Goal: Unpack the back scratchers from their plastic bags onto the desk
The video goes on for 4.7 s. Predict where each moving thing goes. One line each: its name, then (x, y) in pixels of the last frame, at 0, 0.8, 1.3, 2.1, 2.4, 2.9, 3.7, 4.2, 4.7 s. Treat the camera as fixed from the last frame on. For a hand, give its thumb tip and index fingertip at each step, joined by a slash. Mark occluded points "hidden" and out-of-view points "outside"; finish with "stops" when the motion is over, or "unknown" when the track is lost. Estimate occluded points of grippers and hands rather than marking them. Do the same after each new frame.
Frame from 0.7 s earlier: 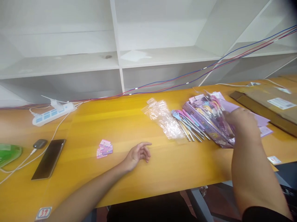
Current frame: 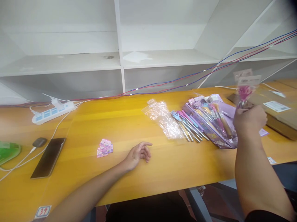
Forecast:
pink back scratcher with metal shaft: (241, 106) (230, 120) (233, 103) (128, 160) (128, 158) (129, 159) (127, 161) (127, 165) (130, 149)
pink handle sleeve: hidden hidden (229, 118) (122, 175) (121, 171) (120, 170) (119, 172) (118, 177) (135, 165)
clear plastic bag: (243, 96) (229, 115) (234, 98) (127, 161) (127, 159) (128, 159) (126, 161) (125, 167) (128, 151)
pink label card: (248, 81) (246, 73) (244, 66) (135, 129) (137, 129) (142, 131) (144, 133) (106, 145) (105, 150)
left hand: (143, 144)/(151, 146) (143, 144)/(150, 148) (144, 145)/(150, 148) (138, 132)/(146, 150) (140, 134)/(144, 153) (143, 138)/(146, 153) (142, 140)/(144, 156) (144, 144)/(144, 159) (125, 127)/(131, 125)
right hand: (240, 111)/(246, 112) (229, 111)/(232, 110) (240, 94)/(242, 95) (138, 131)/(137, 126) (141, 131)/(140, 130) (146, 130)/(147, 131) (147, 128)/(148, 129) (107, 143)/(106, 144) (136, 144)/(137, 149)

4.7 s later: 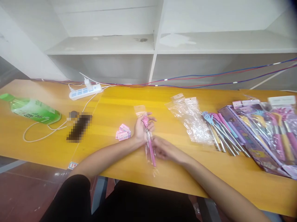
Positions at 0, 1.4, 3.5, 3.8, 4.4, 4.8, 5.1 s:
pink back scratcher with metal shaft: (149, 138) (189, 154) hidden (244, 172) (180, 168) (240, 125) (227, 126)
pink handle sleeve: (152, 154) (165, 150) (156, 175) (173, 152) (176, 151) hidden hidden
clear plastic bag: (148, 139) (234, 113) (195, 116) stops
left hand: (148, 116)/(154, 115) (172, 157)/(157, 153) (156, 197)/(149, 179) (176, 163)/(174, 162) unknown
right hand: (157, 134)/(156, 140) (218, 80)/(221, 88) unknown

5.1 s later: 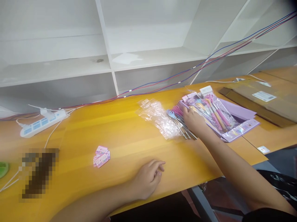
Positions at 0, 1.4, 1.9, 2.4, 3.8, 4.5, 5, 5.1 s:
yellow back scratcher with metal shaft: hidden (176, 125) (129, 165) (129, 164) (129, 167) (128, 164) (128, 167) (129, 168)
yellow handle sleeve: hidden (174, 140) (126, 182) (123, 179) (122, 178) (121, 175) (122, 181) (123, 181)
clear plastic bag: hidden (177, 118) (128, 166) (128, 166) (128, 168) (128, 165) (130, 165) (129, 168)
purple label card: hidden (180, 94) (134, 138) (137, 135) (140, 139) (141, 137) (143, 123) (129, 133)
left hand: (160, 172)/(165, 165) (144, 144)/(144, 135) (135, 137)/(138, 139) (138, 139)/(140, 143) (142, 144)/(143, 146) (138, 140)/(144, 143) stops
right hand: (187, 115)/(184, 111) (170, 137)/(166, 135) (140, 135)/(140, 134) (140, 135)/(139, 131) (142, 139)/(141, 141) (148, 131)/(143, 134) (144, 121)/(147, 124) (129, 130)/(131, 130)

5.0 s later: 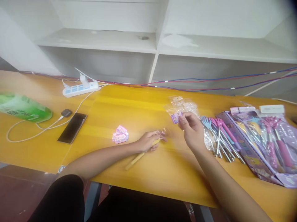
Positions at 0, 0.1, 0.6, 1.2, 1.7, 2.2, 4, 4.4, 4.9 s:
yellow back scratcher with metal shaft: (143, 153) (143, 153) (144, 152) (163, 135) (192, 140) (177, 132) (160, 128) (158, 127) (163, 114)
yellow handle sleeve: (135, 162) (135, 162) (136, 160) (157, 148) (181, 151) (167, 144) (157, 140) (157, 139) (162, 127)
clear plastic bag: (145, 152) (142, 154) (144, 154) (171, 133) (267, 152) (196, 129) hidden (202, 122) (195, 122)
purple label card: (177, 117) (159, 122) (122, 132) stops
left hand: (162, 135)/(166, 137) (161, 134)/(165, 137) (158, 131)/(163, 135) (156, 121)/(163, 125) (167, 152)/(170, 147) (164, 140)/(161, 142) (165, 138)/(156, 142) (164, 136)/(155, 142) (169, 121)/(165, 128)
right hand: (180, 116)/(180, 120) (162, 119)/(162, 120) (161, 119)/(160, 122) (162, 124)/(162, 124) (237, 105)/(216, 112) (216, 100)/(203, 104) unknown

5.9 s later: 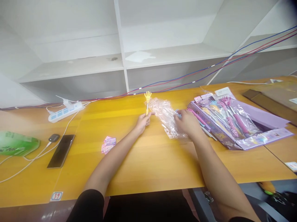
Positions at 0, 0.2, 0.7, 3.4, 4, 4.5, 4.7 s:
yellow back scratcher with metal shaft: (148, 106) (153, 103) (154, 115) (198, 124) stops
yellow handle sleeve: (147, 115) (150, 112) (150, 124) (192, 123) stops
yellow back scratcher with metal shaft: hidden hidden hidden hidden hidden (263, 77) (197, 111)
clear plastic bag: hidden hidden hidden hidden hidden (266, 75) (202, 104)
left hand: (152, 111)/(155, 114) (157, 109)/(158, 112) (153, 127)/(154, 130) (157, 151)/(172, 159) (157, 151)/(172, 161) (157, 150)/(169, 158) (141, 134)/(145, 136)
right hand: (175, 114)/(177, 112) (175, 115)/(176, 113) (169, 115)/(168, 113) (199, 107)/(203, 104) (213, 109)/(217, 109) (289, 72)/(291, 71) (214, 93)/(224, 95)

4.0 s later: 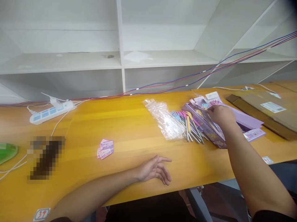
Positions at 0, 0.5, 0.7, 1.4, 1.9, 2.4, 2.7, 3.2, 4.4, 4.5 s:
yellow back scratcher with metal shaft: hidden (254, 84) (198, 113) (130, 159) (130, 159) (129, 159) (129, 162) (131, 156) (125, 135) (128, 136)
clear plastic bag: hidden (256, 82) (202, 107) (129, 162) (128, 161) (128, 160) (131, 160) (130, 157) (122, 135) (125, 136)
purple label card: hidden hidden (238, 76) (142, 130) (149, 134) (147, 133) (149, 120) (104, 148) stops
left hand: (158, 153)/(172, 162) (158, 153)/(169, 161) (142, 137)/(146, 139) (146, 141)/(146, 149) (148, 145)/(148, 151) (145, 143)/(145, 154) (146, 144)/(148, 151) (138, 133)/(141, 140) (108, 116)/(112, 112) (112, 116)/(115, 114)
right hand: (205, 112)/(209, 112) (277, 81)/(277, 80) (215, 96)/(223, 98) (144, 133)/(143, 132) (152, 130)/(154, 130) (150, 130)/(149, 132) (152, 116)/(153, 119) (135, 123)/(132, 123) (148, 162)/(147, 163) (148, 161)/(148, 160)

